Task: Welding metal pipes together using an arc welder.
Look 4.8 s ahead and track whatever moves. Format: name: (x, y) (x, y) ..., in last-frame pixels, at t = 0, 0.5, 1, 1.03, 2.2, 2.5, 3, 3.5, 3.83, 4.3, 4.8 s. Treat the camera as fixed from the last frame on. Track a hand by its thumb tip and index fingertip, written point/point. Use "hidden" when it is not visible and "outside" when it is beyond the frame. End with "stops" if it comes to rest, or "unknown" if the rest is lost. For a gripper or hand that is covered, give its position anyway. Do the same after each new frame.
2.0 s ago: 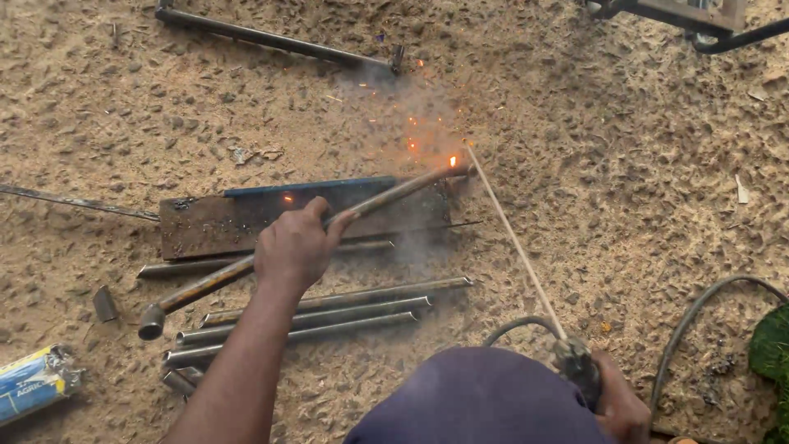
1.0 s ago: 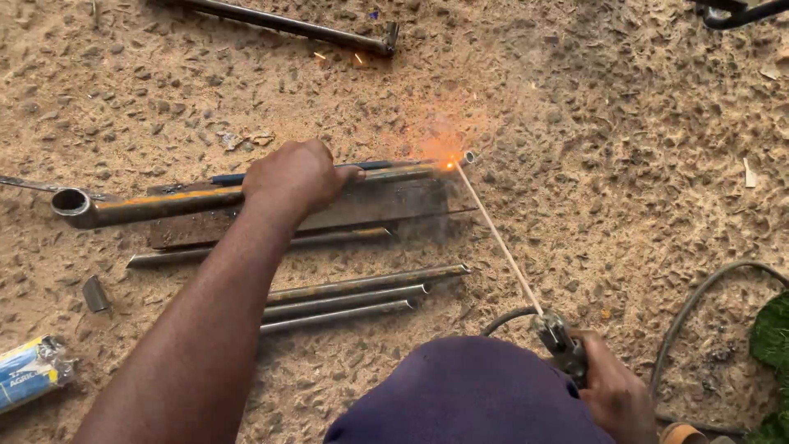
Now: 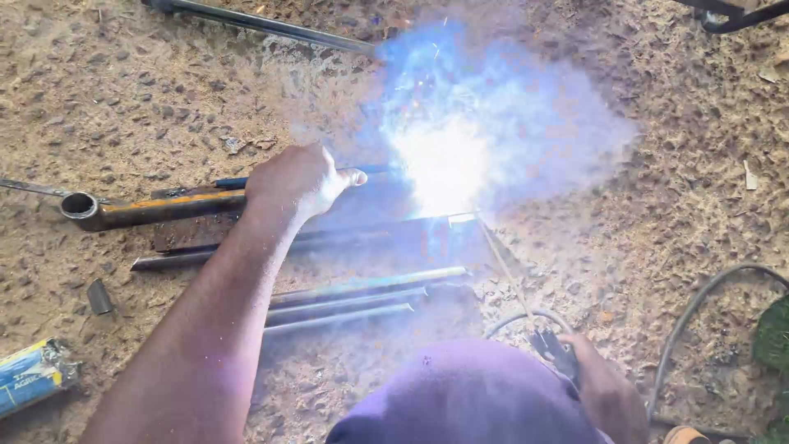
steel pipe with short end stubs: (269, 195) (272, 197) (279, 196) (279, 196) (300, 213) (290, 218) (283, 203) (286, 209) (282, 207) (281, 208) (276, 219)
electrode holder with welding rod: (556, 354) (556, 362) (554, 359) (554, 359) (621, 425) outside outside (526, 433) (536, 428) (518, 427) (529, 438)
left hand: (367, 181)/(325, 185) (363, 180)/(321, 189) (358, 177)/(321, 203) (358, 177)/(320, 203) (318, 225)/(312, 205) (287, 231)/(300, 201) (275, 215)/(283, 196) (274, 224)/(281, 201) (269, 222)/(277, 200) (267, 223)/(275, 200) (262, 231)/(267, 213)
right hand: (564, 364)/(565, 337) (560, 371)/(572, 342) (540, 372)/(565, 343) (540, 372)/(565, 343) (567, 413)/(592, 413) outside/(549, 442) outside/(520, 427) (490, 437)/(511, 413) (498, 423)/(523, 398) (483, 434)/(505, 406) (492, 436)/(514, 418)

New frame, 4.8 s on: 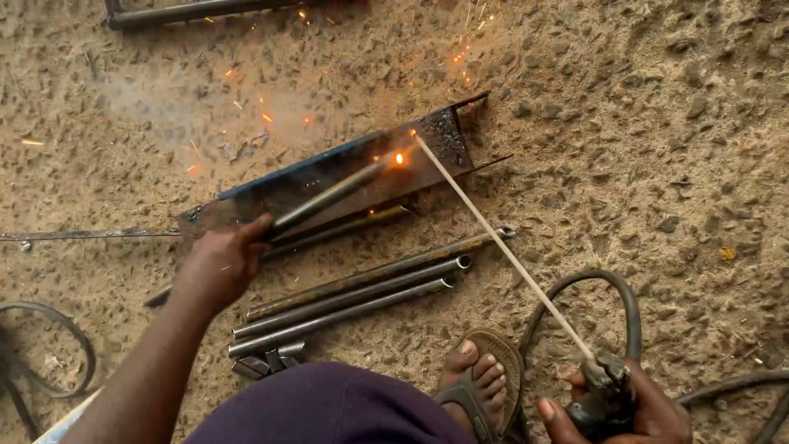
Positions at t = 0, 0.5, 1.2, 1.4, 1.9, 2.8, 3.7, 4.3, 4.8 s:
steel pipe with short end stubs: (276, 227) (280, 235) (284, 241) (286, 242) (286, 246) (291, 255) stops
electrode holder with welding rod: (604, 395) (614, 411) (612, 410) (609, 415) (622, 421) (619, 424) (602, 424) stops
left hand: (263, 245)/(270, 223) (272, 252)/(273, 229) (272, 259)/(275, 233) (265, 267)/(275, 237) (272, 262)/(276, 245) (285, 270)/(284, 244) stops
right hand: (551, 396)/(585, 370) (559, 418)/(592, 388) (565, 424)/(591, 388) (581, 418)/(601, 384) (570, 433)/(598, 406) (568, 429)/(595, 399) (557, 435)/(587, 403) (560, 432)/(587, 396) (572, 428)/(592, 392)

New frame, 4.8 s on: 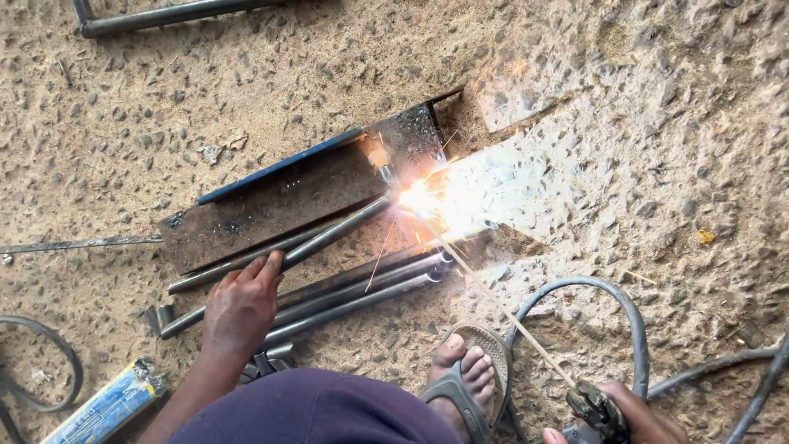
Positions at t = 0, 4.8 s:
steel pipe with short end stubs: (286, 259) (125, 174)
left hand: (279, 279)/(278, 255) (132, 139)/(142, 155)

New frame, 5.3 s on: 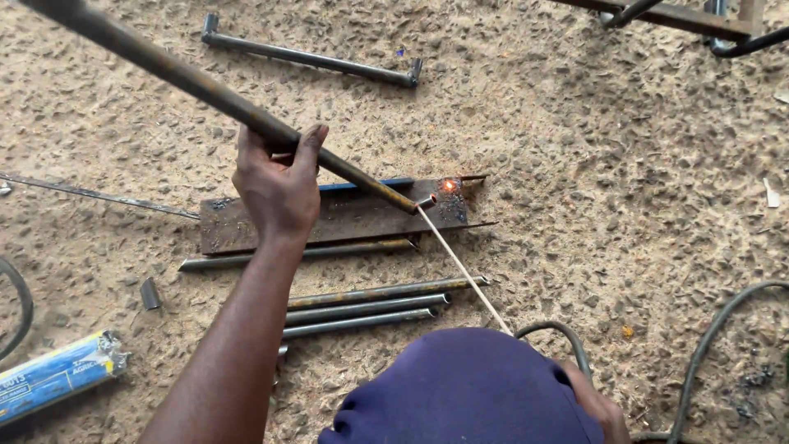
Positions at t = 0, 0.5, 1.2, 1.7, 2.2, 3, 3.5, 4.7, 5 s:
steel pipe with short end stubs: (253, 117) (271, 111) (260, 114) (254, 113) (240, 134) (232, 147) (233, 142) (248, 187) (244, 199)
electrode holder with welding rod: hidden (536, 360) (524, 349) hidden hidden hidden hidden hidden hidden
left hand: (321, 130)/(290, 133) (327, 120)/(299, 121) (320, 119)/(289, 124) (317, 122)/(288, 127) (303, 132)/(259, 134) (291, 140)/(259, 154) (289, 136)/(255, 155) (270, 175)/(253, 187) (258, 179)/(244, 197)
right hand: (549, 382)/(545, 368) (545, 377)/(540, 357) (532, 369)/(528, 351) unknown

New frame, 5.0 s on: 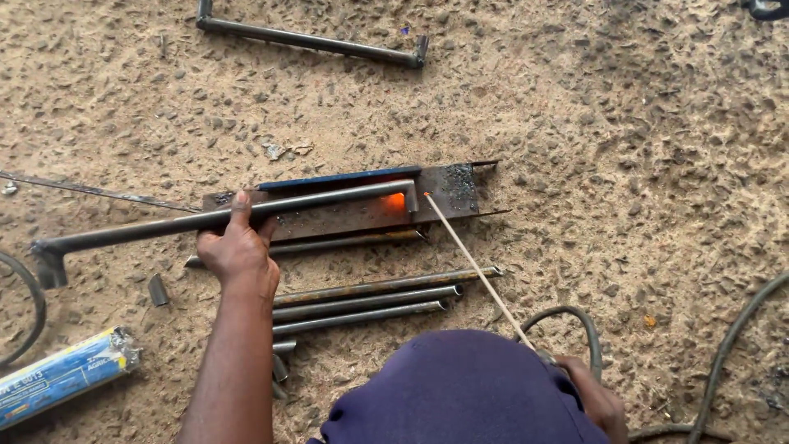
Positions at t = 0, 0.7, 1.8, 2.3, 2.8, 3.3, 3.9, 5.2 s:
steel pipe with short end stubs: (228, 217) (226, 223) (227, 227) (228, 226) (228, 228) (224, 226) (224, 226) (277, 225)
electrode holder with welding rod: hidden (503, 329) (506, 331) (505, 333) (500, 331) (496, 329) (486, 329) (577, 387)
left hand: (240, 196)/(229, 214) (231, 204)/(224, 219) (231, 209)/(223, 226) (234, 210)/(226, 224) (233, 211)/(227, 230) (233, 211)/(223, 224) (230, 210)/(223, 228) (279, 227)/(291, 216)

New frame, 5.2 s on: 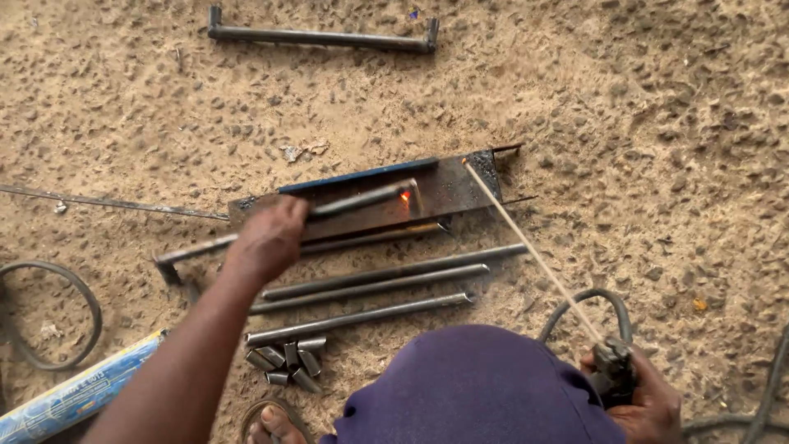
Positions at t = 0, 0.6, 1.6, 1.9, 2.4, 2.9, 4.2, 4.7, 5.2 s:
steel pipe with short end stubs: (286, 222) (240, 222) (236, 222) (230, 222) (224, 227) (220, 226) (219, 218) (241, 220) (243, 217)
electrode holder with welding rod: (611, 370) (561, 360) (482, 319) (492, 313) (497, 305) (453, 316) (581, 271) (590, 276) (577, 314)
left hand: (288, 225)/(300, 211) (247, 221)/(258, 207) (236, 224)/(249, 208) (235, 227)/(247, 209) (239, 228)/(244, 211) (241, 229)/(243, 213) (242, 212)/(258, 202) stops
right hand: (583, 372)/(597, 351) (558, 362)/(558, 346) (487, 338)/(487, 319) (482, 335)/(483, 316) (473, 314)/(483, 301) (484, 317)/(484, 298) (556, 292)/(597, 295) (562, 299)/(603, 289) (563, 317)/(581, 298)

